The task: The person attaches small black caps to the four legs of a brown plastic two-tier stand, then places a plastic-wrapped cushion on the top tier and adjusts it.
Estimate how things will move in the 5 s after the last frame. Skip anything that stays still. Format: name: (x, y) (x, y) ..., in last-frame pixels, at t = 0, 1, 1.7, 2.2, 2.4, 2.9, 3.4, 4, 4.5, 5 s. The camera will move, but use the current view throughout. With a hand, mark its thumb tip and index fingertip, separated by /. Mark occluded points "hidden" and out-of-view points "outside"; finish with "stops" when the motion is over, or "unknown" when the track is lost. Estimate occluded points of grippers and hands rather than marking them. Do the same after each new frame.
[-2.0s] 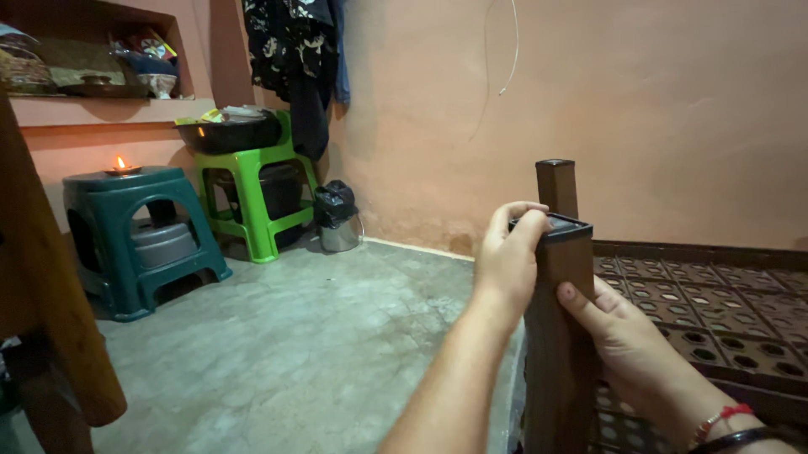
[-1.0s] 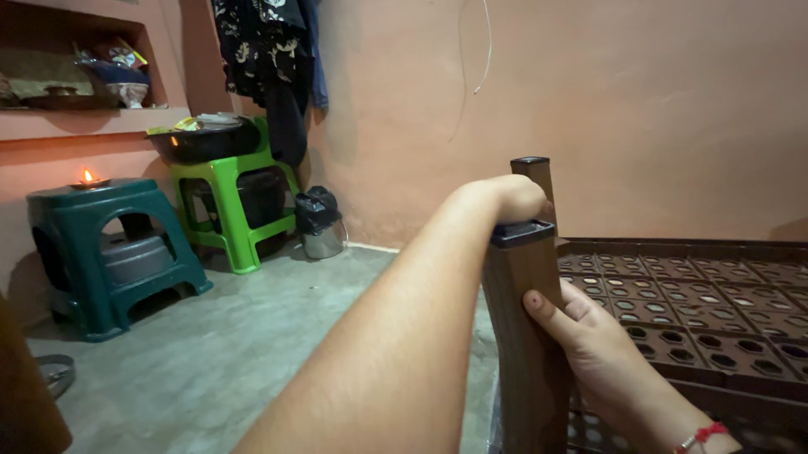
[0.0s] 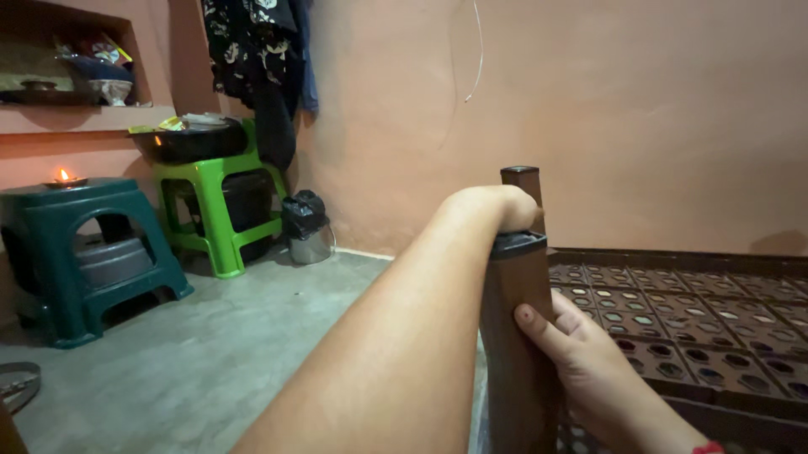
left hand: (542, 210)/(528, 213) (543, 204)/(531, 218) (559, 208)/(520, 229) (528, 172)/(508, 197) (532, 168)/(511, 218) outside outside outside outside outside
right hand: (524, 304)/(503, 297) (518, 301)/(495, 290) (520, 308)/(499, 291) (518, 302)/(497, 290) (519, 303)/(496, 294) (715, 343)/(704, 340) outside outside outside outside

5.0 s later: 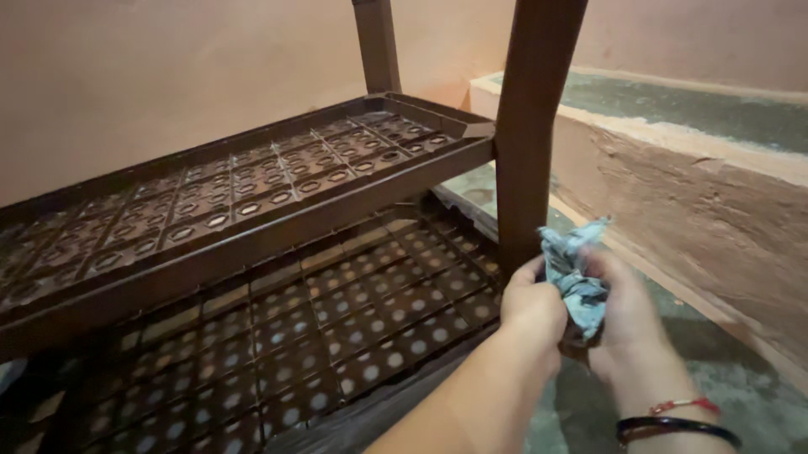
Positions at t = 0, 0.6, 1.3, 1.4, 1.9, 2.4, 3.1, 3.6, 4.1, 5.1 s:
brown plastic table with wrapped top: (246, 252) (246, 252) (246, 252) (246, 252) (246, 252) (244, 303) (197, 274) (176, 234) (118, 236) (62, 140)
crumpled blue cloth: (577, 275) (663, 264) (595, 294) (595, 294) hidden hidden hidden hidden hidden hidden
left hand: (554, 292)/(555, 260) (563, 325)/(565, 304) (387, 364)/(390, 351) (357, 388)/(356, 373) outside/(274, 452) outside outside outside/(109, 397) outside outside
right hand: (588, 255)/(569, 260) (646, 267)/(677, 257) (394, 334)/(406, 321) (368, 358)/(383, 347) (348, 446)/(374, 408) (355, 435)/(358, 406) (295, 434)/(328, 407) (198, 418)/(246, 361) (58, 383)/(157, 334) outside

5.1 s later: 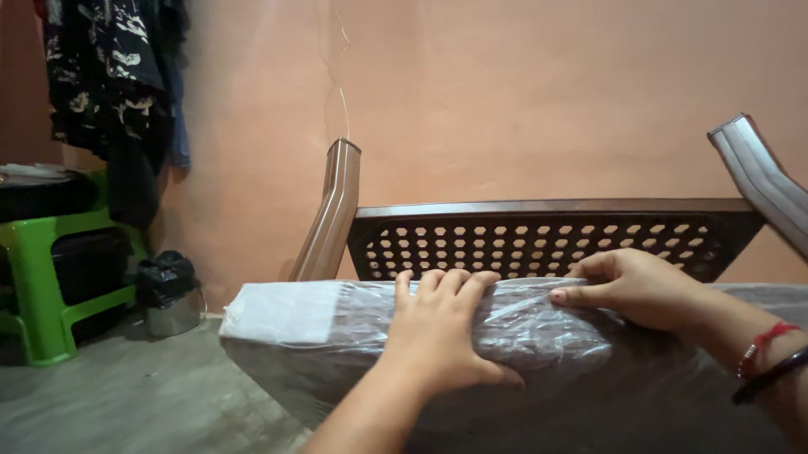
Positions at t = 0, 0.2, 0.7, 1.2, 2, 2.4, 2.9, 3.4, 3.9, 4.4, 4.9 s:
brown plastic table with wrapped top: (543, 309) (541, 298) (542, 300) (559, 284) (552, 261) (540, 279) (555, 297) (581, 320) (584, 320) (618, 319) (577, 324)
left hand: (521, 389)/(488, 270) (509, 375)/(480, 273) (456, 363)/(454, 277) (452, 348)/(455, 261) (469, 257)/(473, 188) (495, 261)/(470, 190) (499, 252)/(463, 188) (534, 269)/(488, 183) (628, 247)/(573, 201) outside/(734, 211) outside
right hand: (549, 295)/(567, 303) (543, 288)/(565, 299) (581, 368)/(547, 276) (619, 345)/(561, 249) (601, 234)/(575, 187) (579, 231)/(586, 191) (573, 223)/(614, 176) (612, 287)/(632, 199) (636, 223)/(650, 182) outside outside

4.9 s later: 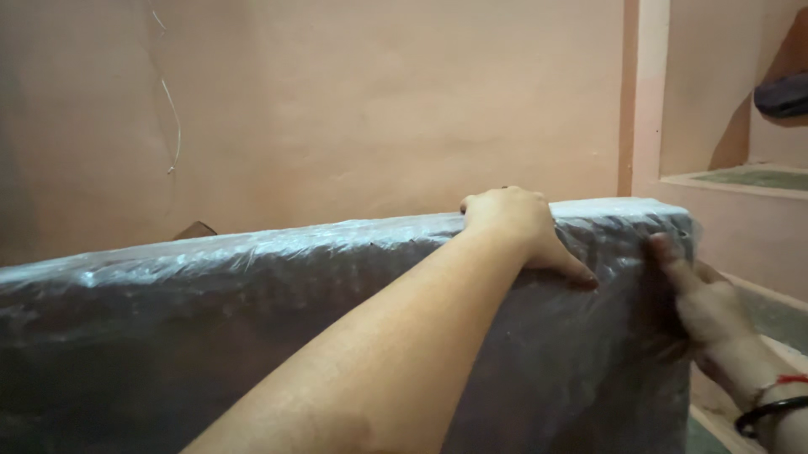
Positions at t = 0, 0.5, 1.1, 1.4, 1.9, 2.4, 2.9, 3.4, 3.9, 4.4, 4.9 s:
brown plastic table with wrapped top: (366, 347) (372, 330) (361, 266) (356, 261) (344, 251) (340, 243) (336, 245) (341, 250) (336, 249) (334, 254) (338, 256)
left hand: (590, 295)/(531, 243) (590, 258)/(512, 232) (537, 174)/(507, 108) (550, 217)/(526, 141) (541, 201)/(516, 128) (539, 192)/(512, 126) (542, 197)/(512, 129) (545, 197)/(510, 124) (540, 193)/(509, 123) (545, 175)/(508, 117) (529, 256)/(494, 176)
right hand: (660, 241)/(661, 266) (662, 241)/(651, 265) (598, 148)/(595, 201) (585, 139)/(594, 199) (576, 126)/(603, 181) (567, 120)/(581, 192) (562, 124)/(579, 195) (574, 167)/(607, 215) (580, 181)/(610, 238) (593, 256)/(601, 292) (581, 231)/(590, 273)

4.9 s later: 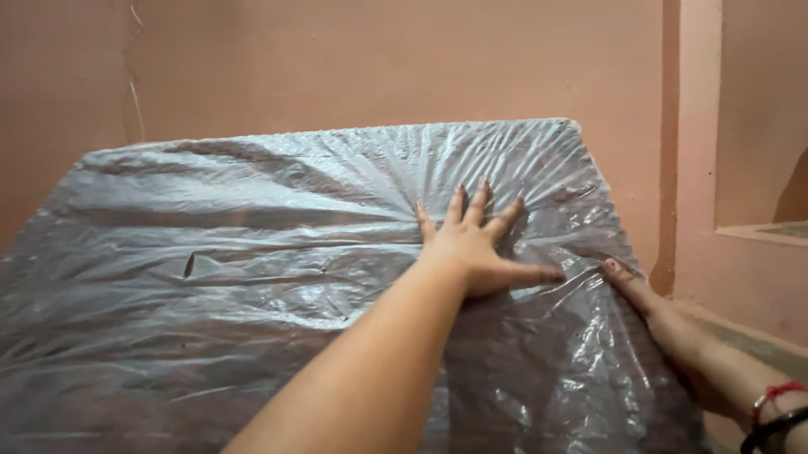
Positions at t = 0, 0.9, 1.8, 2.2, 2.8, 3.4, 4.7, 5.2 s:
brown plastic table with wrapped top: (347, 277) (343, 308) (345, 330) (337, 322) (335, 334) (334, 329) (333, 358) (341, 346)
left hand: (559, 287)/(517, 200) outside/(508, 326) outside/(537, 428) outside/(513, 438) outside outside outside outside/(507, 448)
right hand: (608, 262)/(611, 305) (598, 264)/(618, 289) (593, 289)/(597, 334) (589, 283)/(599, 338) (589, 285)/(596, 348) (586, 272)/(599, 343) (566, 394)/(575, 379) (605, 370)/(596, 380)

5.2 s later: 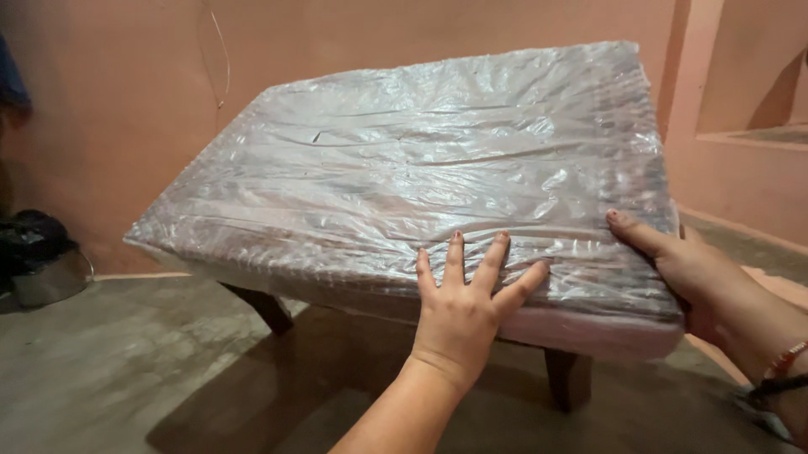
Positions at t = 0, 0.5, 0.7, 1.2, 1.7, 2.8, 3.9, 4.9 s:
brown plastic table with wrapped top: (417, 208) (425, 207) (429, 212) (428, 217) (432, 224) (441, 228) (436, 232) (448, 222)
left hand: (493, 303)/(545, 260) (500, 299)/(559, 242) (507, 296)/(566, 237) (508, 286)/(571, 231) (514, 284)/(571, 226) (514, 265)/(574, 207) (508, 246)/(559, 192) (426, 227)/(357, 206)
right hand: (620, 216)/(611, 233) (641, 205)/(623, 230) (647, 203)/(626, 225) (655, 197)/(629, 218) (660, 195)/(637, 216) (661, 185)/(640, 203) (653, 179)/(635, 197) (624, 253)/(574, 295)

